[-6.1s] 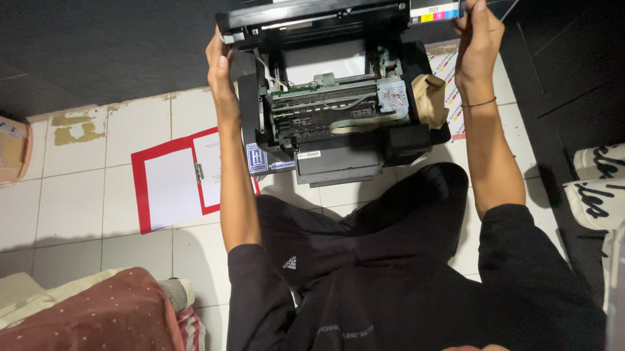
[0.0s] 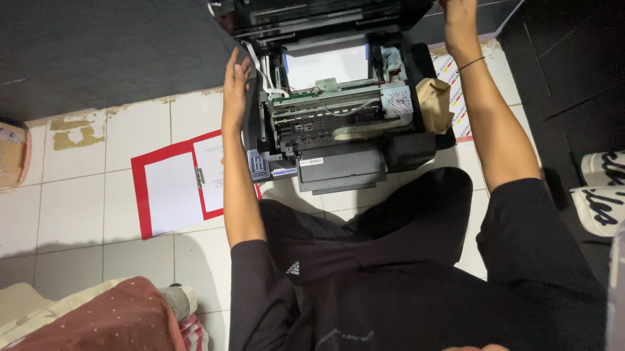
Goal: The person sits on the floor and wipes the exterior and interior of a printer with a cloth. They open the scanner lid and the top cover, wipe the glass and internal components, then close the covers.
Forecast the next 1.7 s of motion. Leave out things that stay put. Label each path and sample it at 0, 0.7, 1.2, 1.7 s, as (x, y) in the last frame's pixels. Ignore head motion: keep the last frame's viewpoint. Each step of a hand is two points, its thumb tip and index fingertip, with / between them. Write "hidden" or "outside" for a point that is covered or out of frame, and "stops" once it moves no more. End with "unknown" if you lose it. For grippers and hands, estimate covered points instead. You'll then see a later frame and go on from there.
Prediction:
black printer top cover (scanner unit): (327, 15) (346, 44) (346, 24) (334, 25)
left hand: (235, 65)/(235, 49) (311, 87)/(307, 66) (320, 49)/(320, 23) (292, 109)/(280, 86)
right hand: outside (441, 28)/(439, 5) (429, 67)/(431, 31) (373, 59)/(366, 8)

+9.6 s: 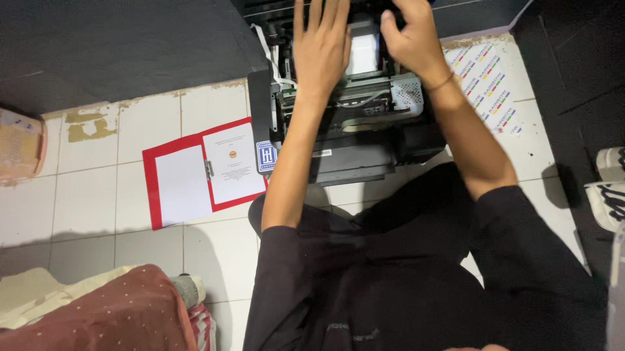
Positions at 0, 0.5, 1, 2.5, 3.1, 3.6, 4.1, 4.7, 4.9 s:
black printer top cover (scanner unit): (356, 10) (360, 15) (350, 0) outside outside (358, 2) (348, 7) (341, 6) (340, 8)
left hand: (346, 30)/outside (340, 34)/outside (338, 37)/outside (390, 139)/(388, 112) (355, 143)/(350, 121) (278, 58)/(268, 27) (273, 41)/outside (269, 42)/outside (276, 37)/outside
right hand: (385, 15)/outside (457, 48)/(420, 26) (443, 19)/outside (439, 6)/outside (444, 20)/outside (448, 42)/(459, 8) (459, 38)/outside (443, 110)/(445, 81) (450, 101)/(451, 81)

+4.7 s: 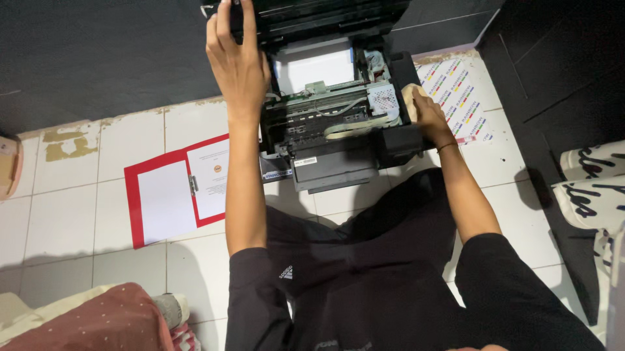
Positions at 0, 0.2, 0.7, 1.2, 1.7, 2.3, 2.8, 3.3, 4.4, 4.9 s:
black printer top cover (scanner unit): (312, 18) (312, 19) (313, 20) outside outside (311, 4) (319, 12) (318, 16) (323, 22) (318, 28)
beige cloth: (413, 100) (414, 102) (443, 97) (420, 90) (474, 124) (409, 83) (417, 111) (443, 109) (405, 98) (403, 129)
left hand: (247, 52)/(243, 5) (254, 47)/(247, 1) (257, 58)/(249, 11) (244, 47)/outside (242, 39)/outside (238, 41)/outside (237, 45)/outside (238, 46)/outside (238, 47)/(250, 1) (247, 43)/(248, 13)
right hand: (416, 115)/(416, 88) (422, 106)/(421, 88) (453, 88)/(466, 79) (434, 73)/(450, 50) (488, 113)/(493, 93) (415, 89)/(401, 75) (423, 119)/(408, 110) (443, 102)/(430, 88) (414, 102)/(397, 102) (404, 113)/(399, 102)

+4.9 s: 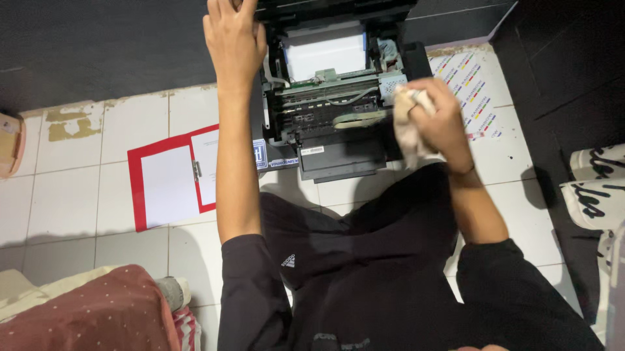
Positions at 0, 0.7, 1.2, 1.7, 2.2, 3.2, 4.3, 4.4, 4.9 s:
beige cloth: (410, 121) (310, 154) (332, 161) (359, 160) (315, 167) (352, 160) (314, 143) (318, 153) (264, 92)
left hand: (252, 24)/outside (266, 22)/(260, 5) (259, 22)/outside (259, 23)/(257, 1) (257, 25)/(255, 3) (259, 28)/(254, 32) stops
right hand: (412, 105)/(407, 92) (314, 168)/(302, 157) (335, 168)/(327, 161) (352, 155)/(350, 144) (314, 170)/(306, 161) (360, 152)/(341, 138) (312, 137)/(316, 117) (318, 149)/(318, 131) (276, 98)/(259, 95)

